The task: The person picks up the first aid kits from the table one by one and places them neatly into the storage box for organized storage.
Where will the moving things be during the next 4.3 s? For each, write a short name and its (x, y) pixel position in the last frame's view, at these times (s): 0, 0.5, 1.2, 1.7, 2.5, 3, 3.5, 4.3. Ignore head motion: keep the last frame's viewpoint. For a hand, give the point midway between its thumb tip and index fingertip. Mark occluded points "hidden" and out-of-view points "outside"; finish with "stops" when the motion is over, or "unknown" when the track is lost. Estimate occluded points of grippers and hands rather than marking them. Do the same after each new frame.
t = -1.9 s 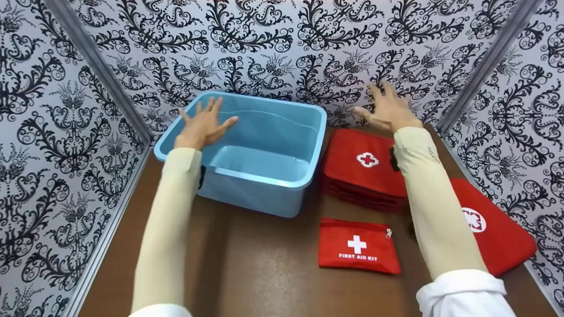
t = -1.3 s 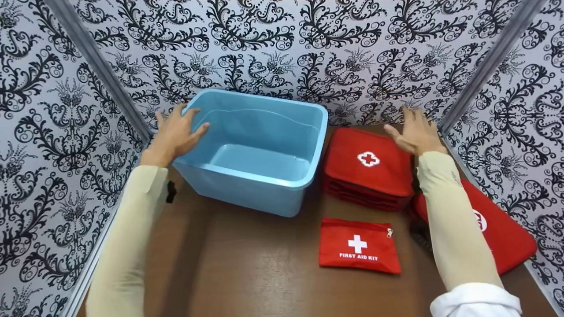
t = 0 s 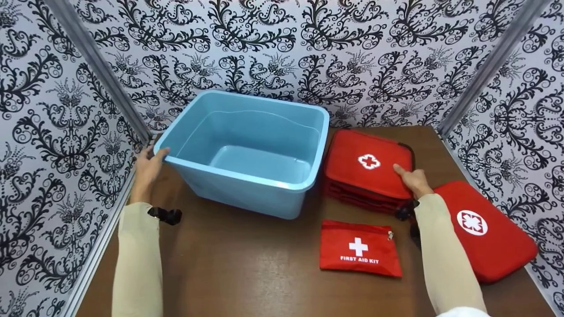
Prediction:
red fabric first aid bag: (368, 169) (368, 169) (368, 169) (367, 169) (364, 168) (363, 168) (371, 162) (394, 135)
right hand: (407, 171) (407, 175) (400, 177) (394, 176) unknown

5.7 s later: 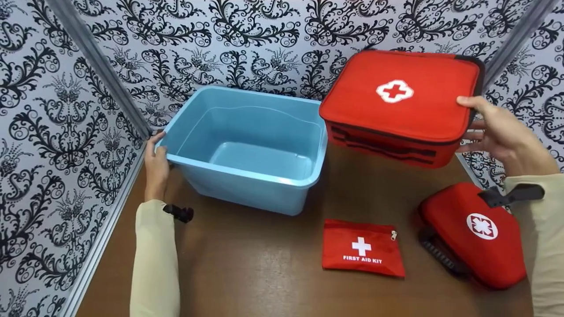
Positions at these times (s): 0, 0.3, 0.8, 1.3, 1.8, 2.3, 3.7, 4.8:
red fabric first aid bag: (398, 105) (383, 96) (339, 99) (301, 107) (275, 121) (262, 129) (244, 140) (239, 143)
right hand: (454, 104) (440, 97) (389, 99) (345, 105) (316, 117) (299, 121) (275, 127) (263, 132)

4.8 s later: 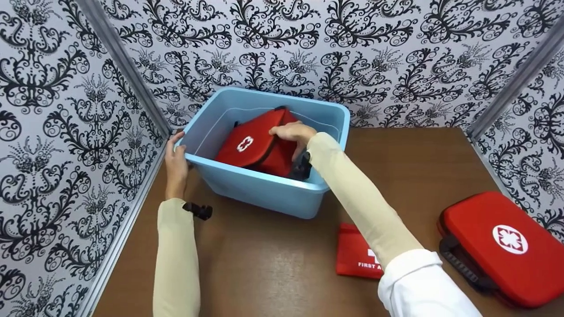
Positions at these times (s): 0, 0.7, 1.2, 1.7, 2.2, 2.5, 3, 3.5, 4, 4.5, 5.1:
right hand: (280, 133) (280, 140) (281, 146) (287, 155) (275, 136) (281, 126) (310, 117) (356, 127) (407, 148) (484, 177) (533, 228)

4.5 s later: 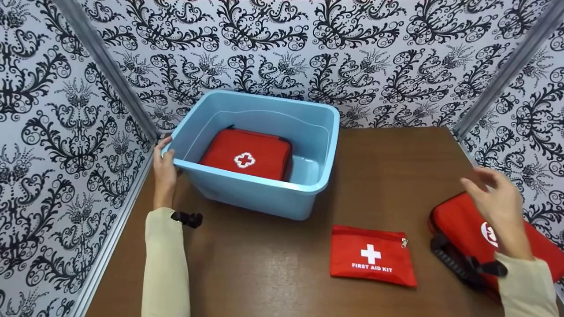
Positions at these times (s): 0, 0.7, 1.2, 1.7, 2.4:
right hand: (471, 175) (518, 223) (536, 255) unknown

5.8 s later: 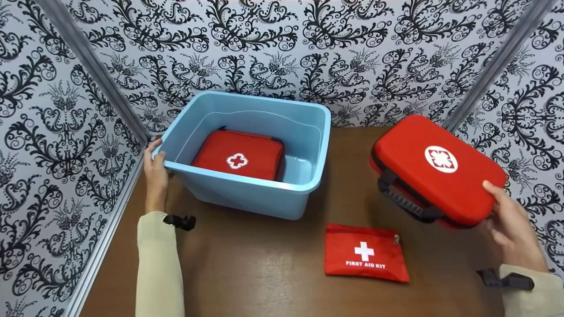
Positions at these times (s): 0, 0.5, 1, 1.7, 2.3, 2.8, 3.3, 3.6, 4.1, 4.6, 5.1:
red hard first aid case with black handle: hidden hidden (384, 142) (338, 133) (302, 126) (276, 128) (260, 133) (254, 135) (244, 139) (243, 143) (240, 145)

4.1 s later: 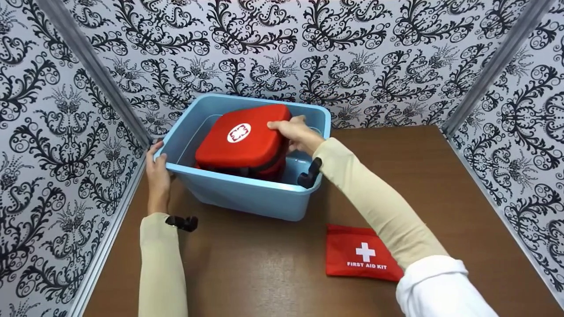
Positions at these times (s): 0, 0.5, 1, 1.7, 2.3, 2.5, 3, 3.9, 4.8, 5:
right hand: (284, 126) (283, 128) (271, 143) (280, 135) (287, 126) (291, 125) (316, 131) (357, 169) (371, 222) (373, 232)

